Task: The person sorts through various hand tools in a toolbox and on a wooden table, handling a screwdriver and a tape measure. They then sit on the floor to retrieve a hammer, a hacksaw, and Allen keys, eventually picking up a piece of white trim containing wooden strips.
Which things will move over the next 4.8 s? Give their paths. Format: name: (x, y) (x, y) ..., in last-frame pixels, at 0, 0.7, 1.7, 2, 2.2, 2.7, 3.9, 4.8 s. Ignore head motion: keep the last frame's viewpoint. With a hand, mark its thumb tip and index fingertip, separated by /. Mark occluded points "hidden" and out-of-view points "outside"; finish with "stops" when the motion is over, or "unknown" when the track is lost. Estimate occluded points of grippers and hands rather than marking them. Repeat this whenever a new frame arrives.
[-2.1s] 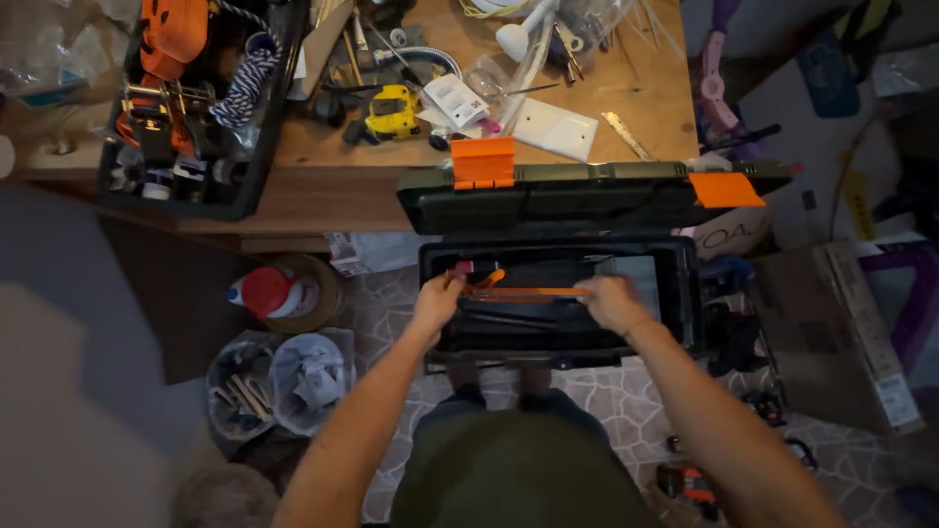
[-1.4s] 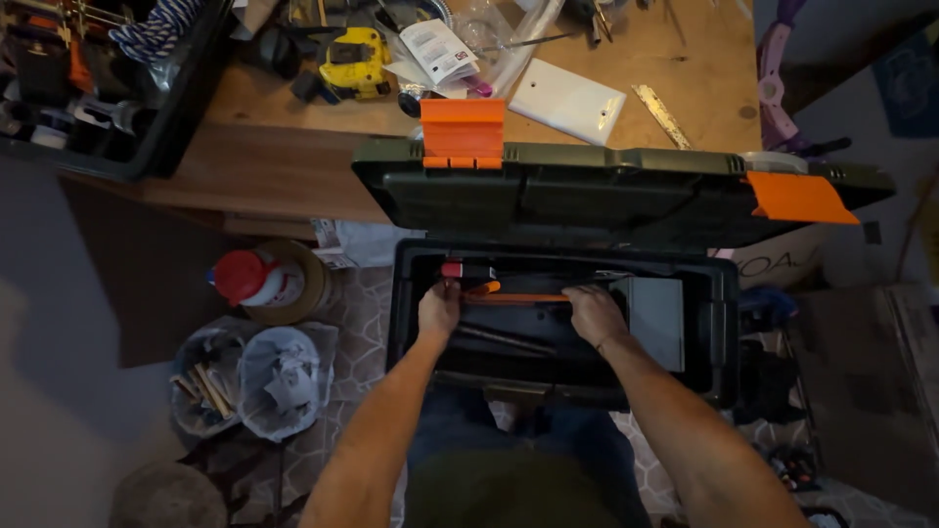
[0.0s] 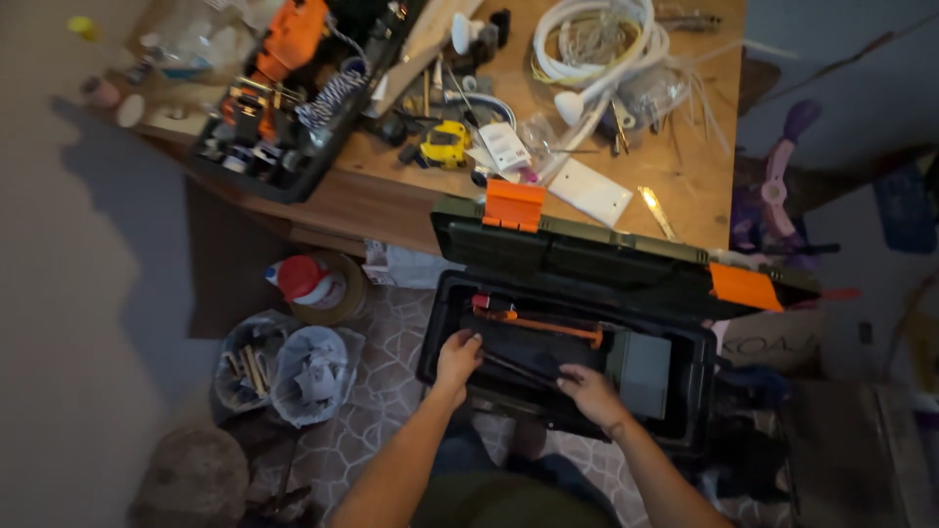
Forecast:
clear plastic packet with white label: (503, 145) (503, 145) (503, 145) (503, 145) (503, 145) (503, 145) (489, 133) (668, 87)
left hand: (480, 335)/(471, 333) (492, 356)/(496, 351) (390, 357)/(410, 345) (381, 356)/(407, 337) (388, 364)/(418, 336) (430, 356)/(453, 358) (374, 233)/(393, 245) (370, 255)/(389, 263)
right hand: (558, 381)/(560, 367) (590, 386)/(577, 379) (700, 354)/(663, 350) (713, 352)/(672, 343) (693, 360)/(668, 348) (674, 360)/(657, 364) (446, 162)/(489, 107) (681, 92)/(677, 64)

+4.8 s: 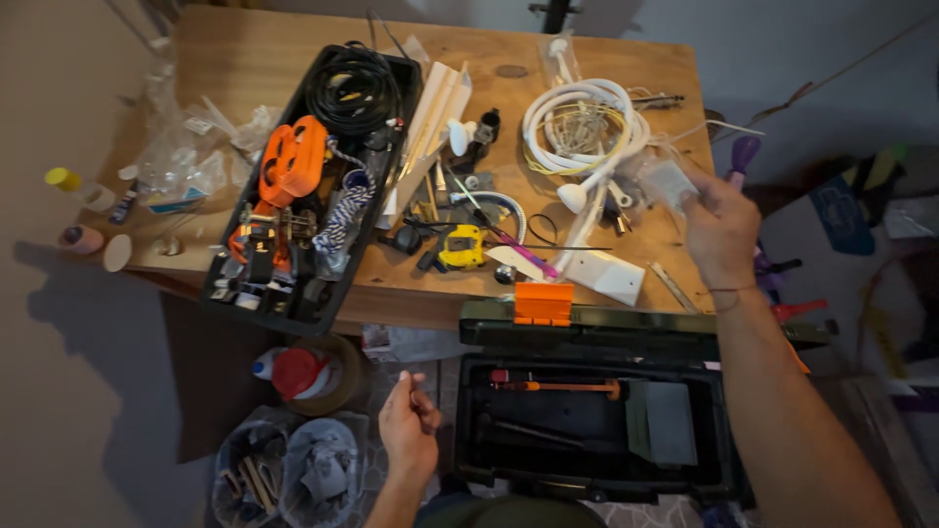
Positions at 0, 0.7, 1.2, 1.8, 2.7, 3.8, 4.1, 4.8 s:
clear plastic packet with white label: (669, 186) (628, 231) (645, 247) stops
thin metal rod: (469, 198) (469, 198) (467, 196) (517, 299) (492, 339) (483, 368) (480, 372) (453, 377)
left hand: (403, 374)/(423, 378) (388, 394)/(411, 394) (374, 408)/(394, 410) (448, 322)/(444, 304) (474, 330)/(489, 315) (459, 364)/(475, 344) (459, 368)/(474, 352) (429, 378)/(440, 375)
right hand: (686, 195)/(678, 171) (600, 224)/(598, 214) (486, 220)/(480, 211) (549, 305)/(544, 288) (556, 378)/(552, 357) (549, 391)/(530, 400) (540, 393)/(526, 406) (511, 392)/(508, 427)

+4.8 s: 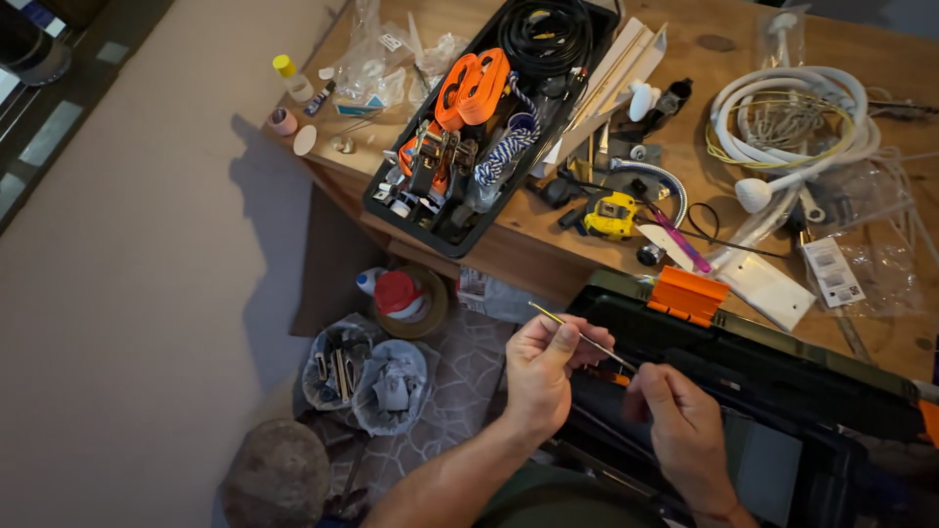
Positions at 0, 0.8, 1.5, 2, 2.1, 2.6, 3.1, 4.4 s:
thin metal rod: (581, 336) (484, 180) (532, 135) hidden hidden hidden hidden hidden
white trim holding wooden strips: (606, 91) (606, 91) (606, 91) (606, 91) (606, 91) (623, 81) (618, 75) (618, 84)
left hand: (573, 324)/(581, 326) (495, 172)/(497, 164) (536, 148)/(530, 129) (596, 162)/(597, 164) (600, 155)/(600, 158) (611, 143)/(609, 134) (618, 127)/(612, 119) (581, 149)/(587, 117)
right hand: (647, 367)/(630, 400) (613, 397)/(598, 389) (657, 436)/(640, 427) (680, 455)/(656, 447) (684, 461)/(662, 451) (704, 480)/(680, 465) (676, 454)/(655, 442) (669, 438)/(649, 429)

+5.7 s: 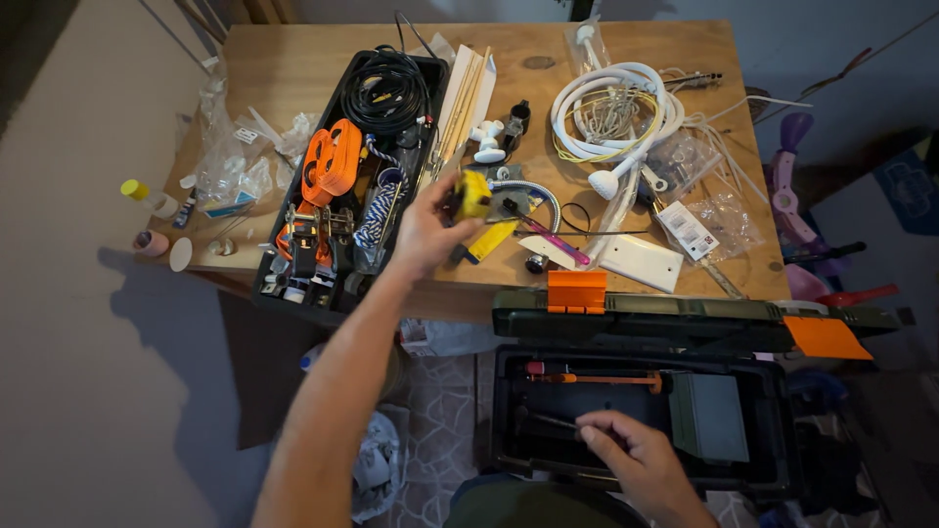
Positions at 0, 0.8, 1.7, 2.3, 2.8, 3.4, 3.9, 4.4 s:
black hammer: (555, 421) (555, 421) (555, 421) (555, 421) (555, 421) (555, 421) (571, 423) (578, 426)
yellow tape measure: (471, 195) (596, 419) (721, 391) (720, 389) (658, 412) (656, 448) stops
left hand: (481, 226)/(455, 174) (604, 433)/(602, 401) (564, 428)/(564, 421) (572, 431)/(571, 422) (541, 430)/(540, 421) (507, 446)/(507, 437) (519, 426)/(520, 422) (527, 420)/(530, 413)
right hand: (591, 432)/(576, 422) (647, 430)/(606, 386) (711, 401)/(735, 374) (712, 399)/(729, 380) (654, 430)/(660, 395) (657, 454)/(655, 461) (608, 427)/(611, 428) (664, 224)/(656, 225)

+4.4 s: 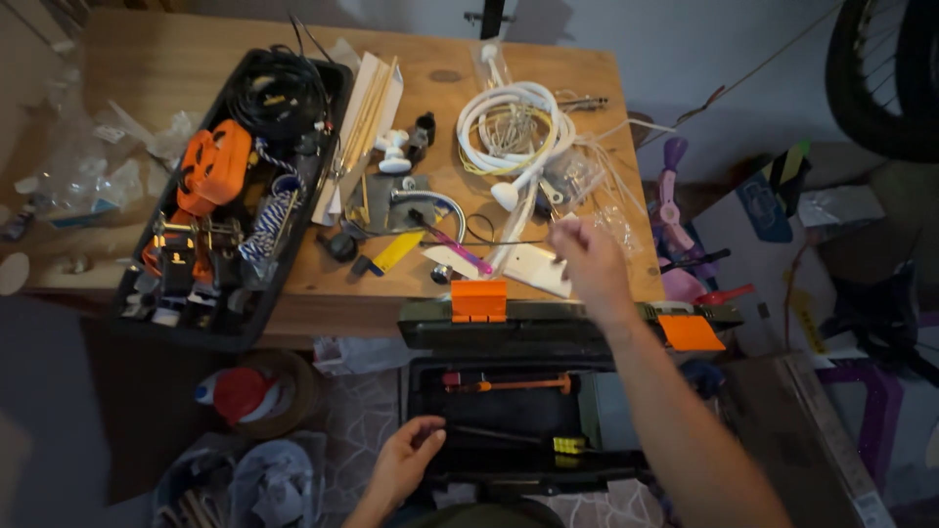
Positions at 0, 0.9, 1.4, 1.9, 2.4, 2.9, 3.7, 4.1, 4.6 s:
blue-handled screwdriver: hidden (546, 203) (560, 190) (479, 355) (443, 372) (441, 375) (489, 389) (500, 399) (538, 387)
metal screwdriver bit: hidden hidden hidden hidden (557, 198) (573, 181) (521, 371) (529, 376) (576, 333)
left hand: (440, 433)/(443, 426) (392, 441)/(397, 435) (414, 422)/(420, 416) (455, 346)/(475, 326) (436, 363)/(450, 343) (437, 363)/(447, 344) (504, 375)/(511, 365) (524, 411)/(523, 401) (540, 424)/(544, 388)
right hand: (555, 236)/(549, 236) (536, 194)/(544, 190) (558, 197)/(565, 196) (489, 372)/(502, 348) (555, 207)/(562, 213) (569, 196)/(564, 198) (539, 363)/(530, 352) (527, 392)/(526, 353) (566, 351)/(535, 364)

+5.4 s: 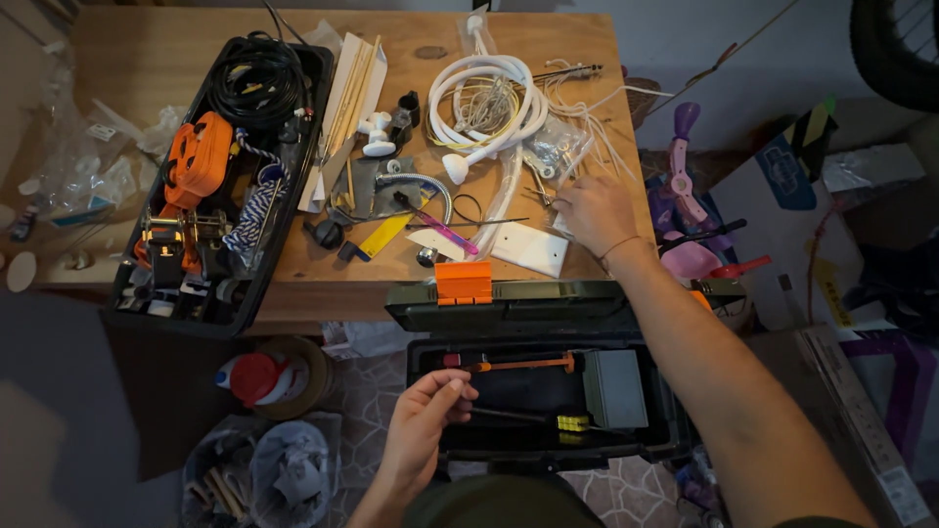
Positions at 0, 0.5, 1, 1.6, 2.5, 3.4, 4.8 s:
blue-handled screwdriver: (565, 198) (581, 200) (592, 213) (592, 213) hidden hidden hidden
left hand: (452, 380)/(468, 377) (448, 378)/(457, 368) (406, 412)/(402, 394) (345, 487)/(338, 444) outside outside outside
right hand: (557, 199)/(558, 205) (561, 197)/(563, 191) (640, 331)/(634, 327) outside outside outside outside

